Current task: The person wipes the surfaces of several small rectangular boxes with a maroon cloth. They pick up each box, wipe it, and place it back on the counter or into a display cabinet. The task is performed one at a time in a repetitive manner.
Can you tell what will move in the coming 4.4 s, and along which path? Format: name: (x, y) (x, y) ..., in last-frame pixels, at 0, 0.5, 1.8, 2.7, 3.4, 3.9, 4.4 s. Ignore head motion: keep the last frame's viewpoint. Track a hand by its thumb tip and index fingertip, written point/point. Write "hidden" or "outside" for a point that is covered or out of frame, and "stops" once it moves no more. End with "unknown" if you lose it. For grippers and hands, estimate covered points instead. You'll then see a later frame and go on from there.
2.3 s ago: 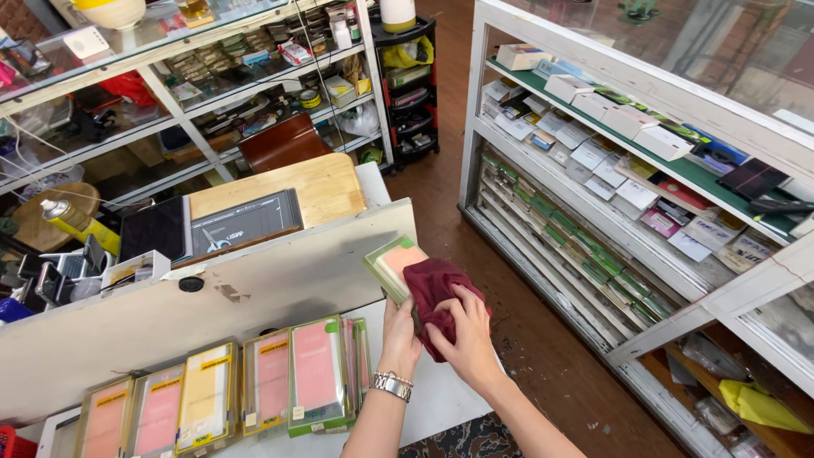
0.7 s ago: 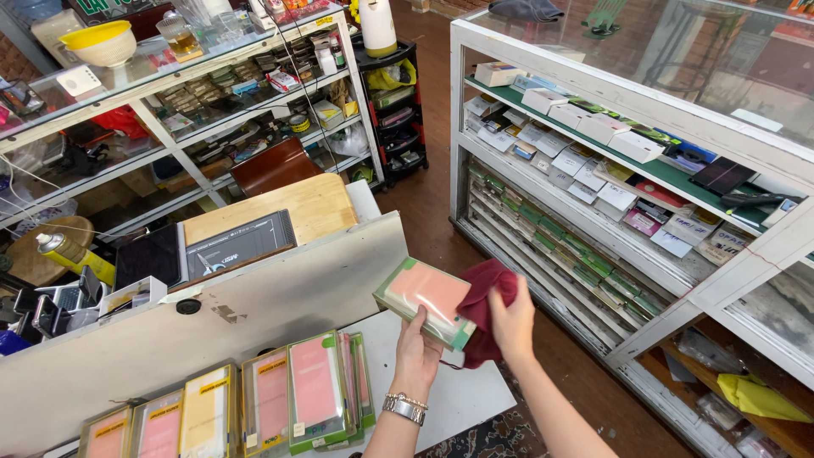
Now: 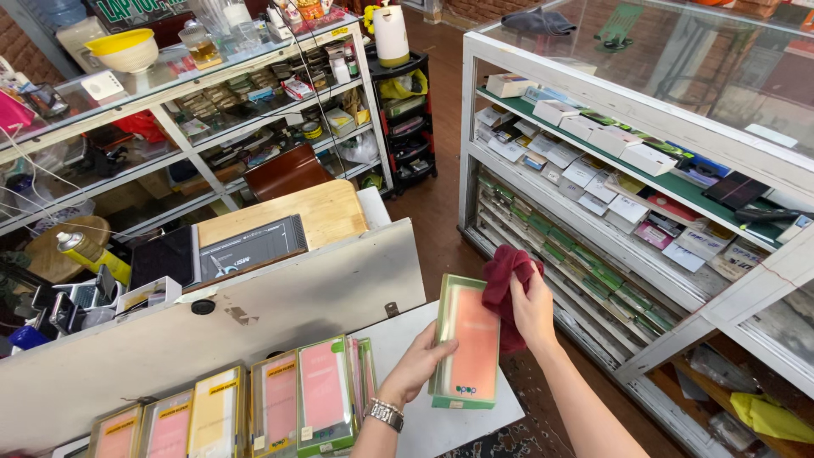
green clear box with peach insert: (467, 341) (457, 327) (416, 301) (400, 306) (352, 360) (326, 384) (321, 367)
maroon cloth: (507, 293) (511, 327) (439, 347) (439, 321) (444, 360) stops
left hand: (456, 339)/(455, 315) (441, 323)/(442, 301) (420, 291)/(419, 296) (400, 312)/(405, 313) (342, 353)/(340, 347) (304, 365)/(296, 367) (385, 324)/(390, 320)
right hand: (510, 273)/(509, 261) (515, 303)/(490, 307) (423, 361)/(432, 310) (427, 321)/(456, 283) (368, 354)/(372, 353) (341, 358)/(350, 364) (411, 323)/(411, 319)

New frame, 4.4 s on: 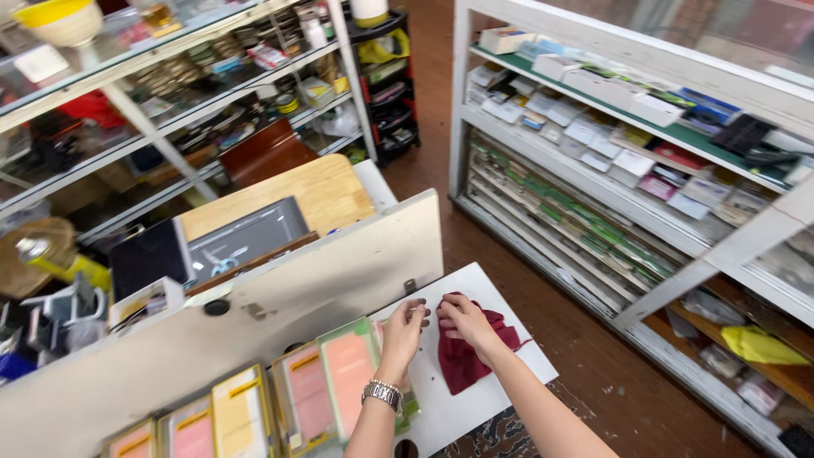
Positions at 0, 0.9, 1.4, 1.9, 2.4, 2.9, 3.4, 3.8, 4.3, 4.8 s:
left hand: (421, 307)/(424, 302) (645, 269)/(647, 268) (650, 230)/(649, 231) (608, 233)/(607, 236) (592, 235)/(593, 238) (594, 232)/(594, 232) (577, 230)/(576, 231) (582, 227)/(580, 228) (581, 227)/(572, 226) (574, 234)/(573, 233)
right hand: (446, 304)/(442, 299) (671, 272)/(662, 263) (657, 243)/(646, 241) (622, 243)/(614, 244) (600, 245)/(596, 243) (607, 231)/(606, 229) (599, 232)/(596, 231) (599, 242)/(595, 244) (610, 234)/(607, 237) (602, 236)/(596, 237)

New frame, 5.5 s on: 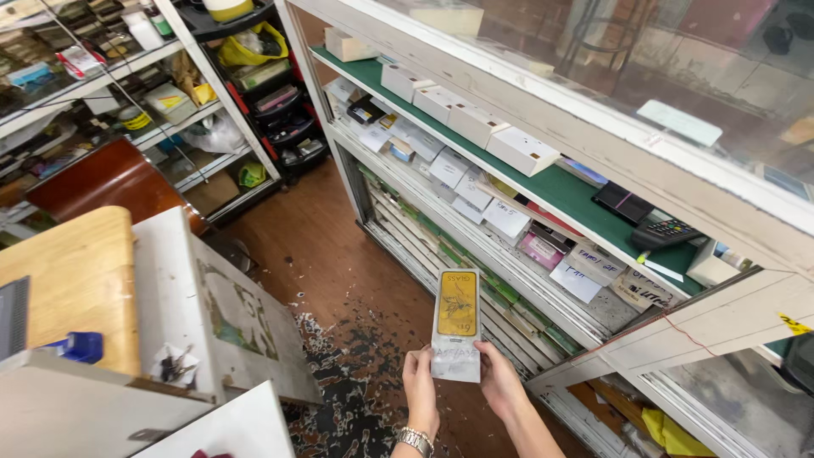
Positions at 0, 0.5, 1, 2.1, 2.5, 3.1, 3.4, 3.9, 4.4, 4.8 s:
maroon cloth: (211, 454) (211, 454) (211, 454) outside (425, 408) outside (524, 450) (426, 435) outside outside
white and yellow glass protector box: (457, 321) (394, 362) (255, 432) outside outside outside outside outside outside outside
left hand: (422, 352)/(430, 347) (338, 360)/(372, 358) (194, 434)/(272, 401) outside outside outside outside outside outside outside
right hand: (481, 343)/(470, 344) (444, 376)/(428, 380) (314, 457)/(294, 451) outside outside/(414, 437) outside outside outside/(413, 456) outside/(464, 444) outside

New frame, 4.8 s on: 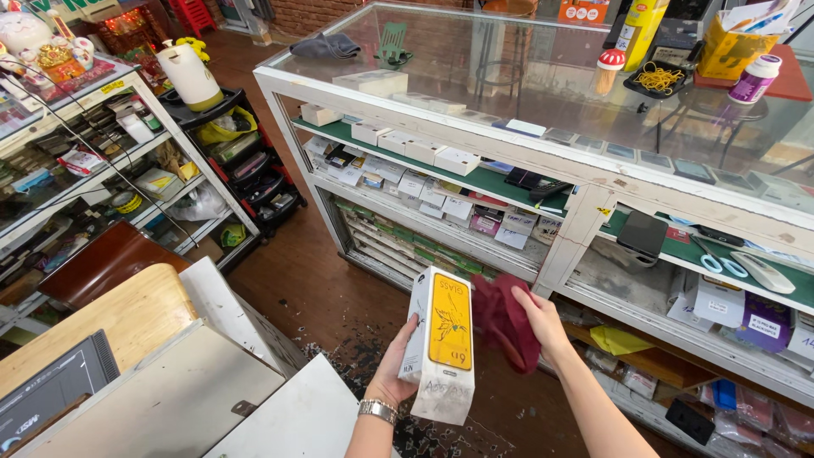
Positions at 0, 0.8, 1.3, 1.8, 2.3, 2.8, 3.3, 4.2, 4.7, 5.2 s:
maroon cloth: (506, 321) (414, 323) (427, 317) (495, 347) (453, 334) (454, 333) (438, 348) (443, 316) (394, 343) (400, 324)
white and yellow glass protector box: (441, 338) (434, 365) (395, 329) (405, 329) (393, 334) (387, 335) (410, 355) (412, 375) (368, 342) (371, 332)
left hand: (415, 321)/(445, 325) (398, 323)/(418, 315) (378, 321)/(411, 309) (372, 332)/(406, 322) (360, 333)/(393, 323) (354, 331)/(385, 319) (407, 335)/(394, 318) (403, 355)/(422, 353) (353, 332)/(372, 323) (351, 337)/(366, 324)
right hand: (511, 294)/(502, 295) (447, 346)/(439, 326) (434, 337)/(437, 314) (492, 333)/(496, 313) (464, 345)/(460, 319) (463, 343)/(462, 321) (431, 350)/(442, 320) (447, 291)/(440, 284) (403, 350)/(406, 329) (404, 315)/(416, 289)

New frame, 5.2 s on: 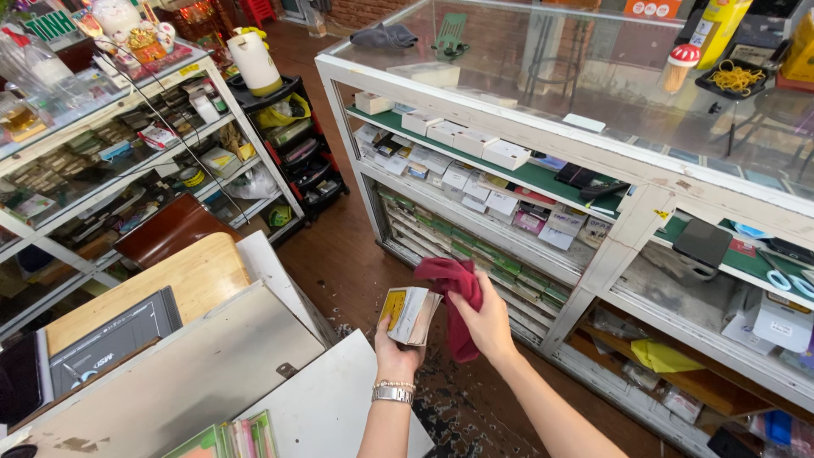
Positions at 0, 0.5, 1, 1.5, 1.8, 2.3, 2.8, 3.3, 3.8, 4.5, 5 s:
maroon cloth: (454, 295) (387, 388) (327, 443) (290, 430) (290, 430) (290, 430) (318, 398) (317, 397) (262, 409) (313, 408) outside
white and yellow glass protector box: (408, 316) (342, 341) (280, 366) (231, 371) (187, 380) (237, 389) (259, 373) (292, 346) (294, 346) (313, 348) (316, 356)
stack of pink screen protectors: hidden hidden hidden (229, 425) (264, 402) (221, 447) (216, 437) stops
left hand: (389, 318)/(403, 307) (322, 347)/(334, 335) (279, 368)/(245, 367) (230, 378)/(200, 372) (178, 394)/(169, 390) (231, 404)/(226, 389) (262, 386)/(250, 384) (285, 356)/(285, 349) (300, 359)/(275, 358) (291, 353)/(310, 350) (297, 356)/(324, 348)
right hand: (448, 296)/(460, 273) (389, 372)/(397, 353) (340, 361)/(314, 361) (328, 379)/(322, 378) (360, 374)/(363, 371) (308, 420)/(318, 411) (392, 367)/(405, 353) (393, 356)/(393, 345) (344, 356)/(357, 329) (403, 336)/(408, 324) (345, 361)/(348, 344)

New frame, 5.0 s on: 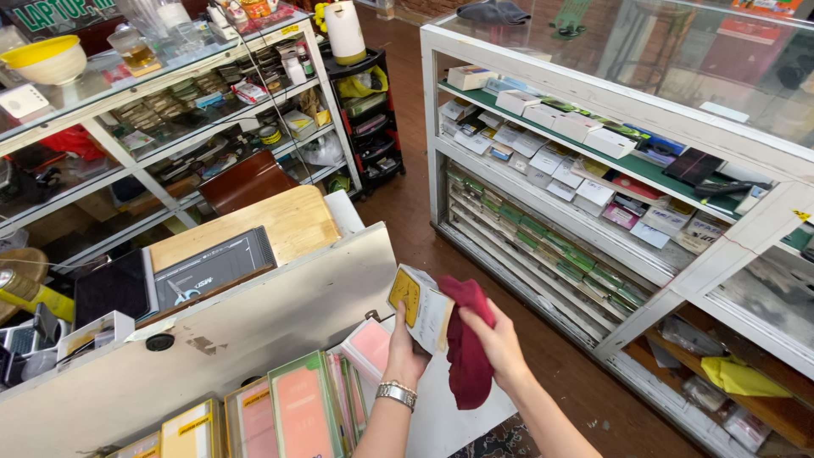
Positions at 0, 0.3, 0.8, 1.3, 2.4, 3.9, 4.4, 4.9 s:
maroon cloth: (468, 341) (440, 308) (420, 352) (409, 353) (409, 353) (471, 324) (445, 343) (433, 366)
white and yellow glass protector box: (420, 307) (413, 329) (285, 343) (260, 344) (367, 358) (370, 381) stops
stack of pink screen protectors: (370, 350) (370, 350) (370, 350) (349, 338) (409, 306) (405, 319) (388, 330) (373, 343)
left hand: (399, 304)/(422, 302) (405, 313)/(427, 318) (310, 334)/(337, 335) (297, 359)/(326, 359) (381, 358)/(355, 353) (385, 313)/(400, 311) (373, 321)/(390, 316) (396, 318)/(390, 317)
right hand: (468, 308)/(465, 295) (457, 293)/(454, 282) (408, 361)/(416, 320) (375, 394)/(371, 331) (445, 320)/(443, 317) (460, 326)/(471, 299) (440, 331)/(443, 313) (402, 363)/(409, 319)

